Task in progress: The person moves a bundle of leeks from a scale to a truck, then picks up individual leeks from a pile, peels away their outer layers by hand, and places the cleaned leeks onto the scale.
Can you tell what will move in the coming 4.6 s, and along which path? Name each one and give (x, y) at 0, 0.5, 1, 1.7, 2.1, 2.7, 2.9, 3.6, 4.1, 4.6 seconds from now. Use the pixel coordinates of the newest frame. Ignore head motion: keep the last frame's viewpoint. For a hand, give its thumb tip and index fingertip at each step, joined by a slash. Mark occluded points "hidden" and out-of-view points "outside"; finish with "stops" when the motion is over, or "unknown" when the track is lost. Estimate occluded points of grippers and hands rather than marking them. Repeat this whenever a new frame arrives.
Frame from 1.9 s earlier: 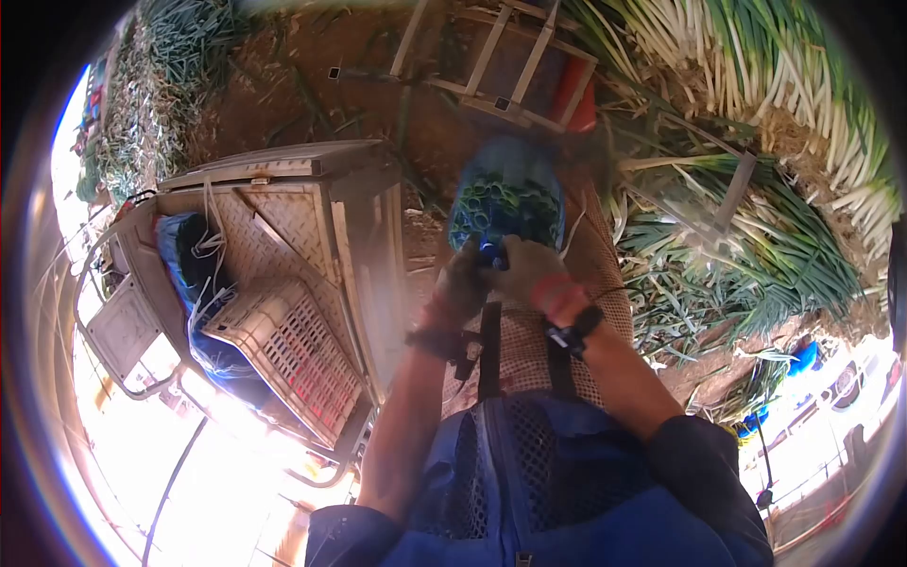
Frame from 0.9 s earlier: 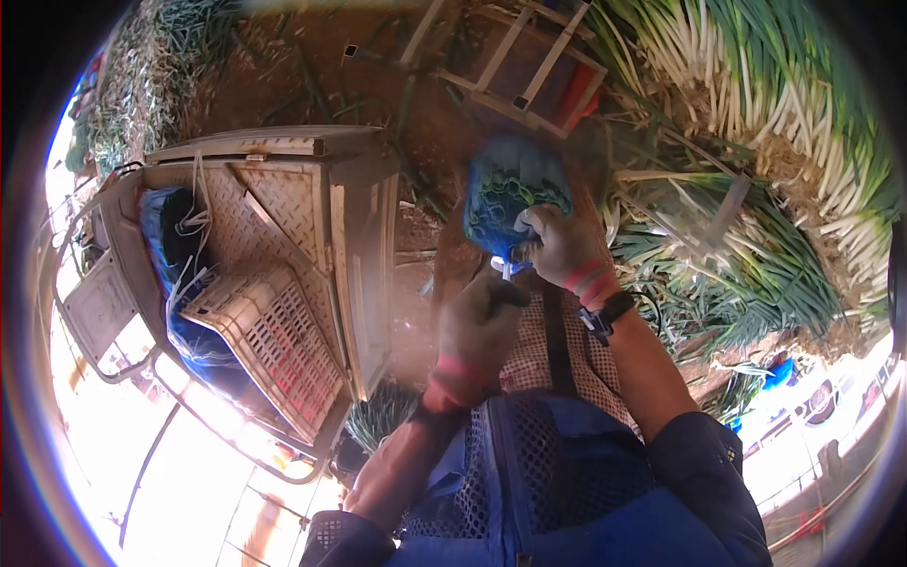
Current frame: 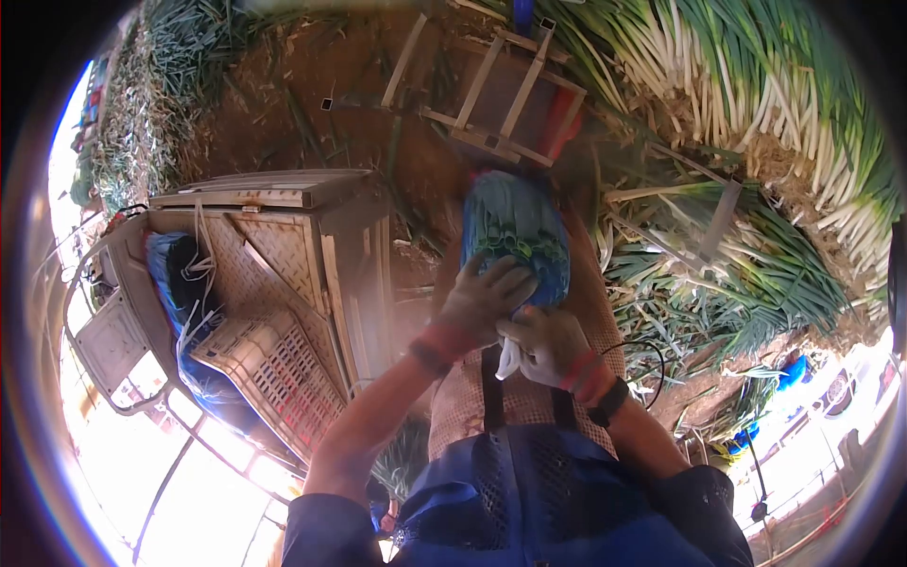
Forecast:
leek bundle in blue and red mesh bag: (514, 234) (433, 299) (253, 489) (264, 453) (274, 478) (245, 486) (233, 473) (180, 422) (199, 393) (200, 390)
left hand: (514, 310)/(531, 285) (428, 351)/(429, 337) outside (257, 517)/(265, 518) (276, 532)/(281, 529) (237, 517)/(241, 515) (216, 499)/(220, 497) (188, 473)/(181, 478) (228, 466)/(230, 465) (230, 466)/(232, 464)
right hand: (513, 342)/(503, 331) (626, 249)/(618, 248) (368, 215)/(378, 221) (254, 243)/(276, 259) (209, 352)/(229, 346) (218, 440)/(234, 426) (218, 445)/(233, 429) (190, 445)/(194, 440) (209, 414)/(212, 402) (214, 410)/(221, 397)

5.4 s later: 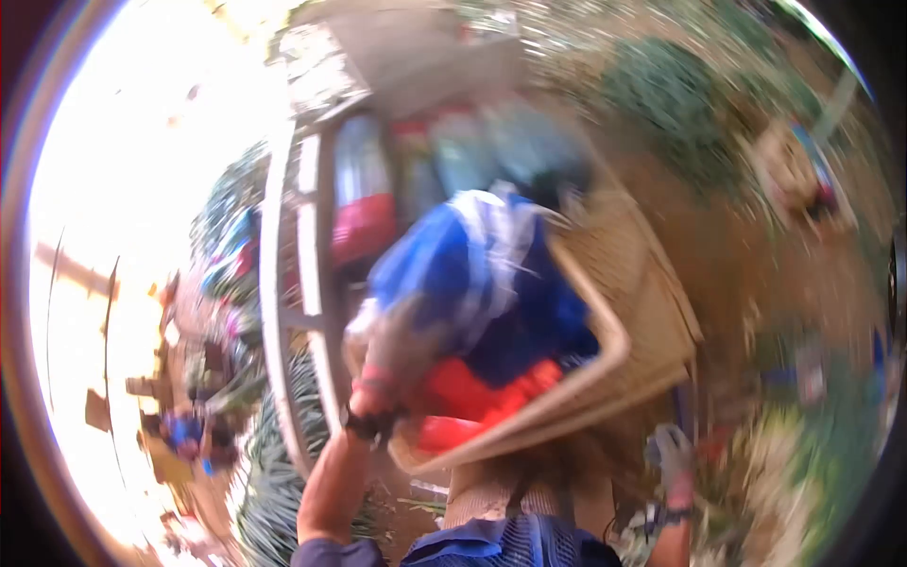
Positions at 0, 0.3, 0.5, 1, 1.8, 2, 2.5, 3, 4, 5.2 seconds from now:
sliding metal rack end plate: hidden (722, 541) (722, 541) (722, 541) (722, 541) (722, 541) (733, 536) (756, 511) (756, 500) (744, 500)
left hand: (434, 329)/(417, 296) (643, 439)/(647, 410) (683, 462)/(681, 440) (735, 438)/(730, 424) (758, 426)/(755, 419) (748, 424)/(749, 413) (729, 437)/(729, 430) (669, 465)/(665, 459) (735, 428)/(731, 426) (736, 430)/(731, 426)
right hand: (659, 429)/(656, 428) (670, 524)/(664, 529) (673, 544)/(664, 547) (698, 503)/(691, 504) (712, 550)/(705, 558) (732, 543)/(727, 552) (727, 545)/(725, 548) (752, 519)/(752, 523) (754, 508)/(750, 512) (741, 508)/(738, 511)

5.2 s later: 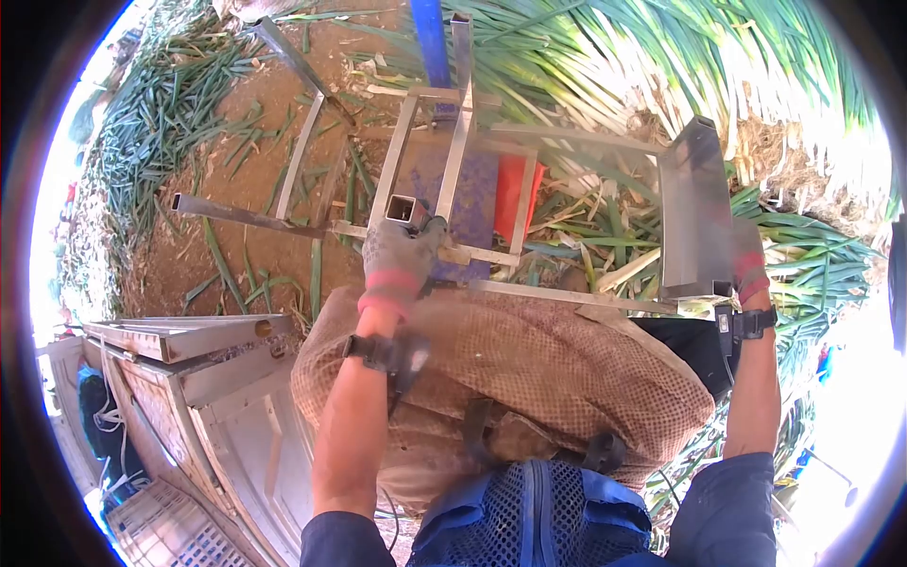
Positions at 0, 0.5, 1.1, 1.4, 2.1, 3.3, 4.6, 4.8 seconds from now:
sliding metal rack end plate: (694, 210) (703, 203) (689, 194) (622, 190) (614, 183) stops
small bunch of leeks: (716, 218) (716, 218) (716, 218) (716, 218) (716, 218) (707, 282) (446, 206) (446, 206)
left hand: (438, 220)/(428, 227) (438, 221)/(431, 230) (437, 221)/(428, 231) (436, 229)/(423, 220) (418, 221)/(411, 209) (778, 347)/(778, 254) (324, 217)/(339, 216) (435, 212)/(432, 205)
right hand: (711, 226)/(712, 232) (721, 218)/(720, 225) (704, 214)/(703, 211) (633, 213)/(634, 206) (637, 259)/(640, 273) (689, 472)/(680, 439) (732, 324)/(724, 323) (754, 321)/(746, 320)

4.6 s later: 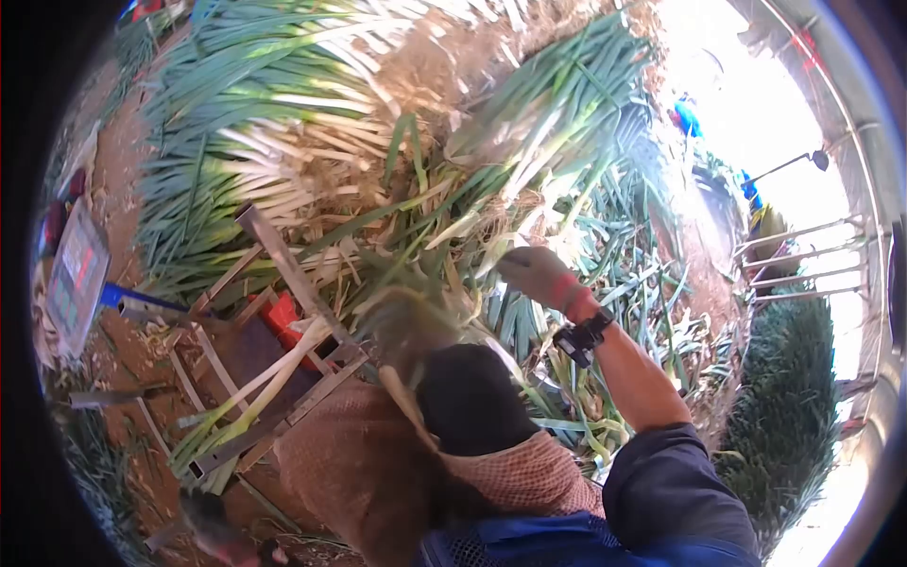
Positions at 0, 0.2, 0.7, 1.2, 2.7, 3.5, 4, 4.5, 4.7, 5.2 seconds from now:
pair of long leafy leeks: (546, 153) (546, 153) (559, 132) (596, 150) (682, 337) (632, 372) (650, 330) (585, 257) (606, 200) (627, 41)
left hand: (198, 491)/(203, 482) (190, 479)/(192, 469) (386, 333)/(378, 331) (444, 302)/(432, 298) (641, 335)/(647, 346) (623, 355)/(626, 355) (674, 328)/(675, 304) (614, 360)/(614, 352) (615, 363)/(618, 352) (611, 256)/(667, 180)
right hand: (496, 260)/(495, 262) (541, 209)/(537, 216) (516, 166)/(533, 175) (589, 186)/(582, 189) (701, 422)/(665, 409) (660, 481)/(641, 476) (715, 449)/(705, 416) (770, 207)/(753, 192) (812, 150)/(795, 128) unknown

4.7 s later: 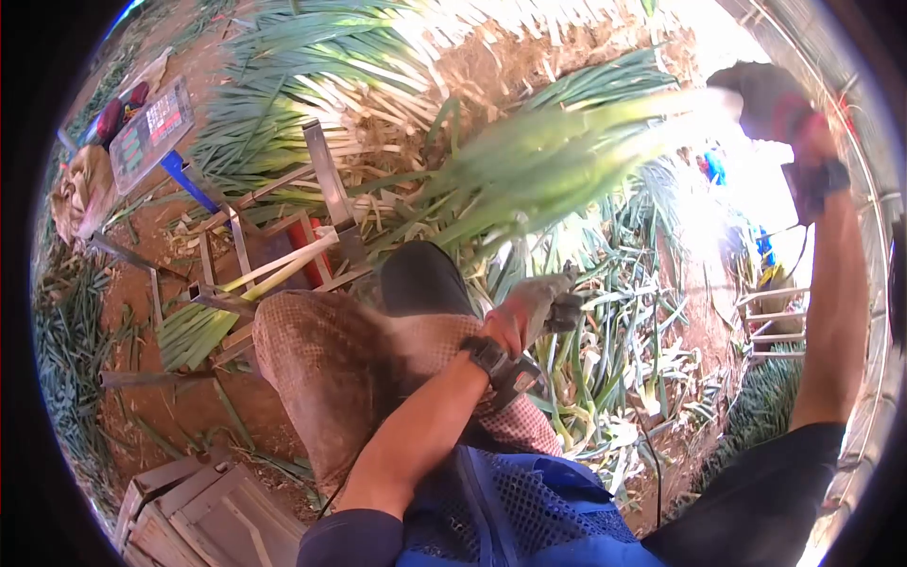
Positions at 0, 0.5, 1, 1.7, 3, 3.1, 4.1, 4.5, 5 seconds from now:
pair of long leafy leeks: (581, 156) (571, 27) (197, 66) (212, 272) (228, 277) (229, 275) (229, 268) stops
left hand: (570, 271)/(578, 277) (516, 92)/(592, 105) (53, 225)/(81, 152) (163, 322)/(173, 321) (215, 265)/(206, 258) (216, 265)/(206, 258) (223, 268)/(215, 255) (242, 254)/(232, 253) (286, 242)/(275, 243)
right hand: (737, 107)/(722, 93) (832, 79)/(784, 16) (643, 82)/(594, 6) (313, 233)/(305, 224) (258, 198)/(268, 198) (261, 186)/(271, 187) (581, 298)/(578, 306) (556, 142)/(562, 152) (530, 119)/(559, 127)

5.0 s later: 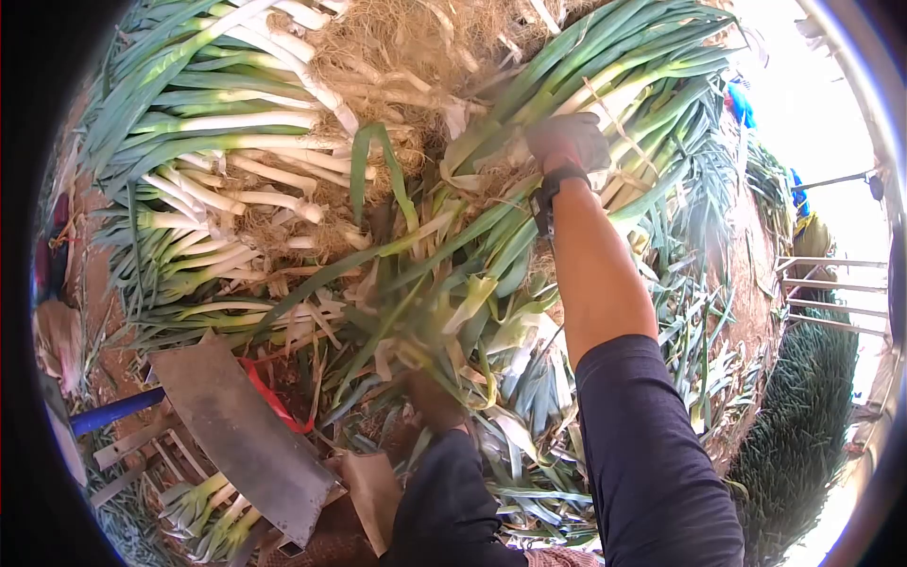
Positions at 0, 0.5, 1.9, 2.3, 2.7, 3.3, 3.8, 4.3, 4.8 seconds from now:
thick bunch of leeks: (602, 99) (654, 133) (600, 426) (629, 464) (638, 506) outside outside outside (431, 481)
left hand: (238, 514)/(227, 501) (239, 540)/(231, 525) (613, 484)/(621, 465) (647, 514)/(652, 491) (660, 566)/(668, 535) outside outside (342, 540)/(333, 494) (350, 507)/(363, 481)
right hand: (531, 122)/(587, 129) (622, 206)/(644, 181) (629, 520)/(624, 476) outside/(662, 510) outside/(664, 546) outside unknown

